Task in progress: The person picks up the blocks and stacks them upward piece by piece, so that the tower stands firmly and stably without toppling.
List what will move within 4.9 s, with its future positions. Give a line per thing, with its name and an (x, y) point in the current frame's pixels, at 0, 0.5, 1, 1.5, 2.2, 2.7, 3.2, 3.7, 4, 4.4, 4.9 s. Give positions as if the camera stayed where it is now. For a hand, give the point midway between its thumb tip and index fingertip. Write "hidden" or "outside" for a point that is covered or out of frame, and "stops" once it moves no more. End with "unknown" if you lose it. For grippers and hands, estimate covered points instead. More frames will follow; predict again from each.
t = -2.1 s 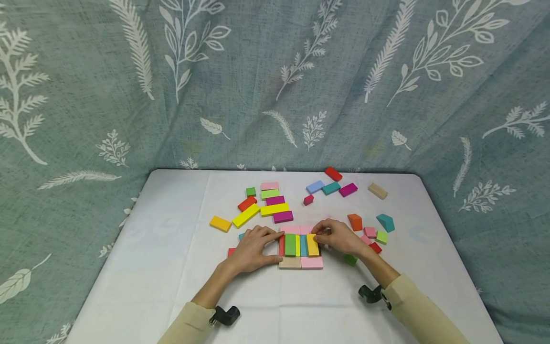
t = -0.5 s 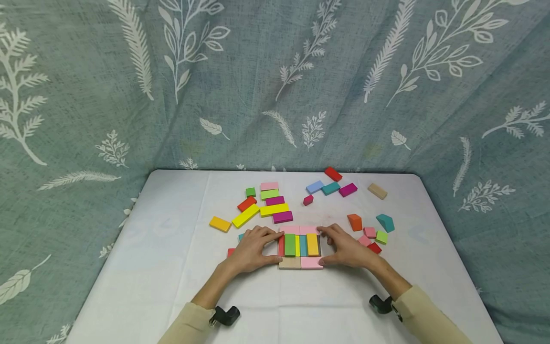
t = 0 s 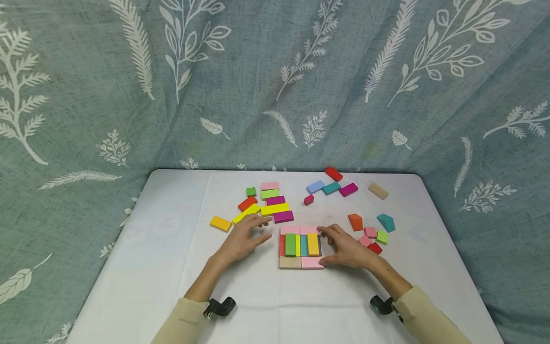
long yellow block: (247, 213) (247, 213) (247, 216) (271, 221) (300, 237) stops
left hand: (260, 227) (232, 217) (231, 219) (253, 224) (281, 236) (284, 236) (285, 236) (266, 214) (258, 209) stops

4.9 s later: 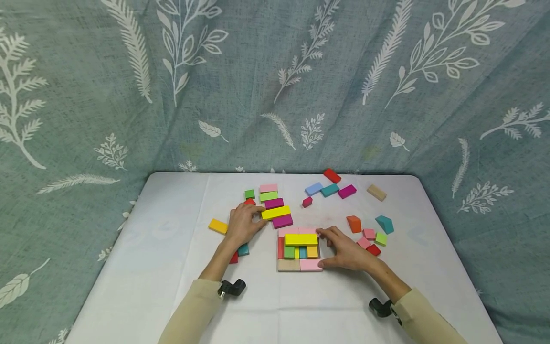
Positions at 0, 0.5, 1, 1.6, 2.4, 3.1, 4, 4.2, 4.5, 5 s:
long yellow block: (276, 213) (295, 223) (302, 250) stops
left hand: (257, 215) (273, 226) (279, 248) (279, 250) (280, 245) (280, 244) (266, 220) (268, 219) (271, 221) (271, 211)

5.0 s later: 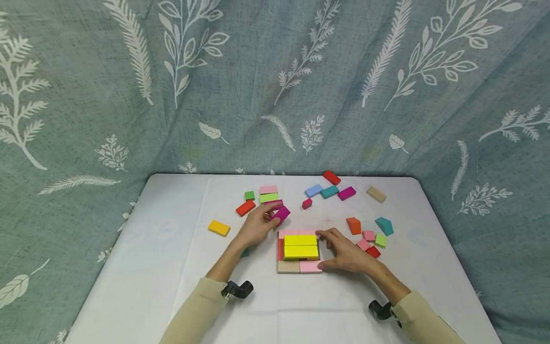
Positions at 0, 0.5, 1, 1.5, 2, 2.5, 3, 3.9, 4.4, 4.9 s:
magenta rectangular block: (281, 215) (286, 224) (293, 238) (294, 244) stops
magenta rectangular block: (275, 204) (275, 204) (275, 204) (275, 204) (275, 204) (275, 204) (275, 204) (277, 209) (303, 224) (310, 236)
left hand: (271, 212) (276, 219) (281, 233) (283, 239) (283, 240) (280, 229) (266, 199) (270, 208) (296, 218) (302, 229)

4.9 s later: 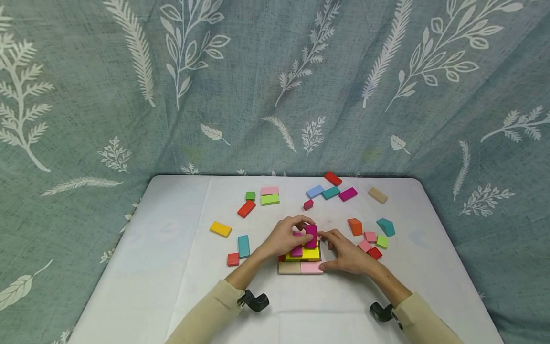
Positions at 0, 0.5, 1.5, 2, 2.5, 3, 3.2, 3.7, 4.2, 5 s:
left hand: (303, 230) (302, 232) (301, 229) (301, 229) (302, 231) (301, 240) (302, 241) (299, 240) (297, 240) (269, 206)

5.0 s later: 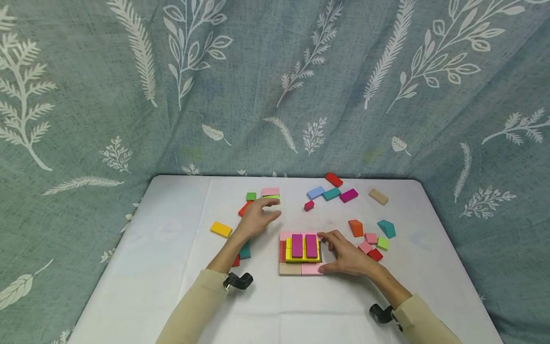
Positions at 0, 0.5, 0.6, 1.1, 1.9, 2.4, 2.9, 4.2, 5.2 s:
lime green rectangular block: (272, 198) (270, 200) (271, 200) (275, 202) (306, 238) stops
left hand: (270, 207) (256, 200) (257, 199) (262, 203) (290, 237) (290, 239) (290, 239) (261, 200) (255, 189)

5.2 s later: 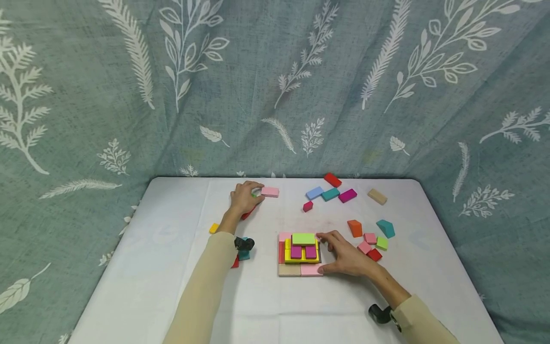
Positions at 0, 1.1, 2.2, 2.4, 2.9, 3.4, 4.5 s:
pink rectangular block: (270, 192) (287, 210) (301, 251) stops
left hand: (254, 191) (268, 212) (282, 251) (281, 250) (283, 250) (286, 240) (247, 209)

